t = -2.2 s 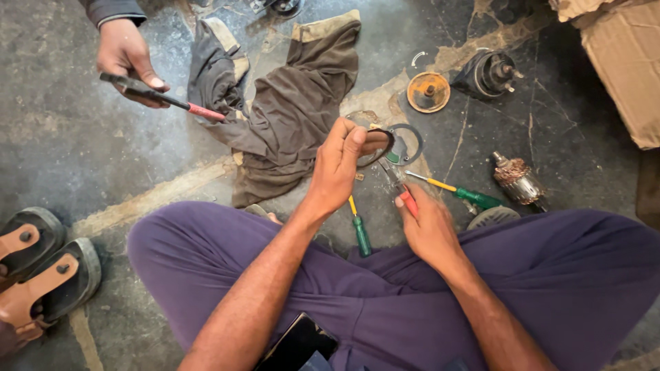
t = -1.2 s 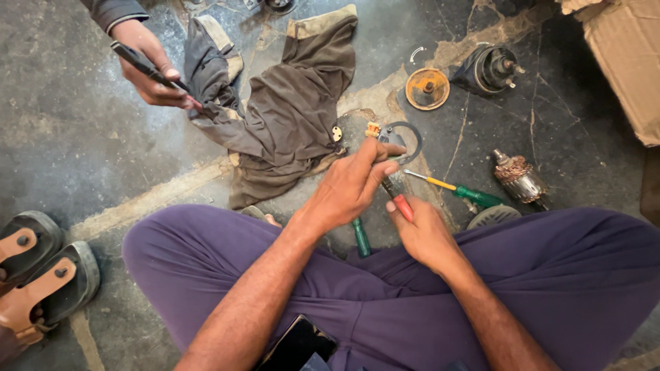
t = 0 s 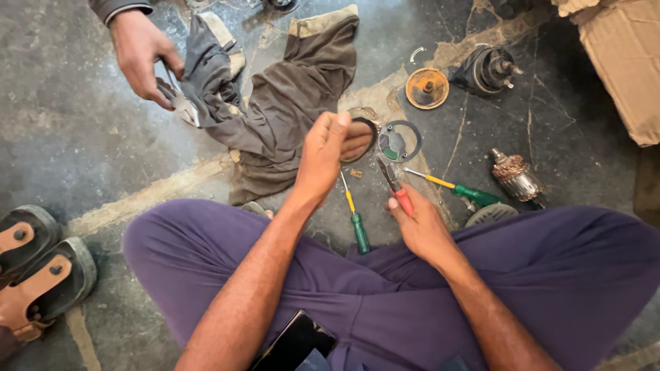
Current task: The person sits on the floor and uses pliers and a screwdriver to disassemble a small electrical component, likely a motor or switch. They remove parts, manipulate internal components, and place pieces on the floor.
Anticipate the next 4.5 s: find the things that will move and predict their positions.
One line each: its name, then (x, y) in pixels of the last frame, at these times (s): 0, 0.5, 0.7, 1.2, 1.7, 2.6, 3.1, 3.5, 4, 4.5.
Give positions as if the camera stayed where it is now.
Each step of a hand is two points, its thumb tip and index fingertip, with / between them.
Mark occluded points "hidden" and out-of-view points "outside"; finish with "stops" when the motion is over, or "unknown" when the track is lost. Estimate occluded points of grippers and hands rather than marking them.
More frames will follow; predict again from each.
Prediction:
black ring: (354, 140) (366, 142) (372, 147) (356, 146) (348, 154) (358, 161) (369, 162) (372, 156) (371, 156) (370, 162)
red-handled cutting pliers: (397, 190) (396, 193) (396, 192) (395, 199) (421, 193) (426, 187) (407, 178) (401, 178) (384, 171) (383, 176)
left hand: (343, 116)/(353, 128) (368, 130)/(370, 140) (380, 143)/(377, 145) (345, 117)/(353, 133) (336, 123)/(344, 140) (358, 152)/(356, 137) (358, 151)/(359, 141) (365, 149)/(365, 140) (366, 150)/(368, 143) (367, 150)/(365, 148)
right hand: (392, 202)/(391, 191) (391, 203)/(392, 195) (392, 199)/(397, 183) (389, 205)/(393, 189) (415, 202)/(423, 181) (411, 191)/(431, 177) (415, 160)/(419, 167) (419, 150)/(420, 153) (398, 149)/(399, 147) (400, 153)/(400, 151)

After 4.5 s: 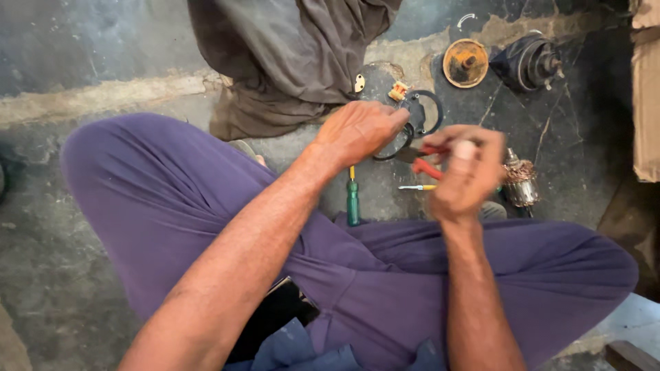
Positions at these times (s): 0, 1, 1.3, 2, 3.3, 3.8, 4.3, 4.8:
black ring: (392, 138) (390, 137) (387, 139) (386, 139) (408, 138) stops
red-handled cutting pliers: (430, 160) (437, 158) (416, 161) (418, 160) (429, 167) stops
right hand: (468, 141)/(460, 139) (481, 143)/(470, 146) (436, 135)/(432, 137) (436, 140)/(433, 142) (453, 148)/(449, 147) (453, 151)/(449, 149) (448, 146)/(445, 145) (452, 145)/(445, 145)

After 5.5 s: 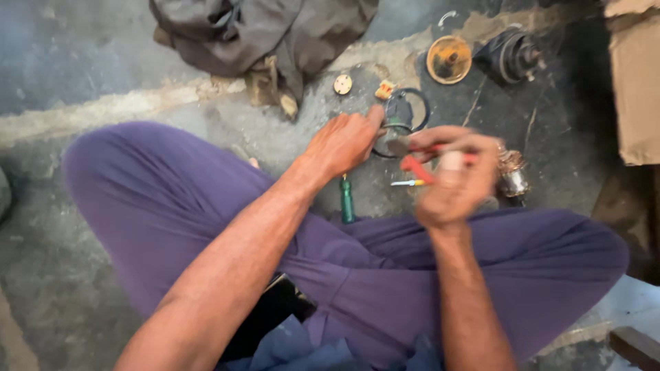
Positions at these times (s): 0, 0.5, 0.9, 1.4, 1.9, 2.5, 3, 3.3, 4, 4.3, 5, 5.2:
black ring: (391, 141) (392, 140) (392, 139) (393, 141) (394, 139) (388, 141) (386, 142) (383, 146) (383, 144) (384, 144) (375, 148) (378, 151)
red-handled cutting pliers: (424, 158) (422, 161) (434, 158) (427, 159) (430, 154) (435, 158) (430, 159) (431, 165) (424, 165) (455, 164) (433, 174) (403, 181)
left hand: (381, 131)/(370, 122) (384, 131)/(372, 122) (369, 136)/(374, 124) (370, 137)/(373, 125) (370, 135)/(373, 122) (373, 134)/(375, 126) (370, 137)/(372, 129) (372, 135)/(372, 127) (378, 135)/(368, 126) (377, 126)/(371, 122) (371, 133)/(368, 122) (373, 135)/(368, 125)
right hand: (447, 148)/(440, 149) (451, 150)/(446, 149) (470, 151)/(465, 148) (459, 149)/(454, 148) (459, 147)/(453, 148) (468, 154)/(464, 152) (465, 162)/(460, 158) (463, 145)/(455, 142) (447, 145)/(442, 142) (498, 136)/(488, 137) (472, 171)/(451, 162) (421, 156)/(406, 156)

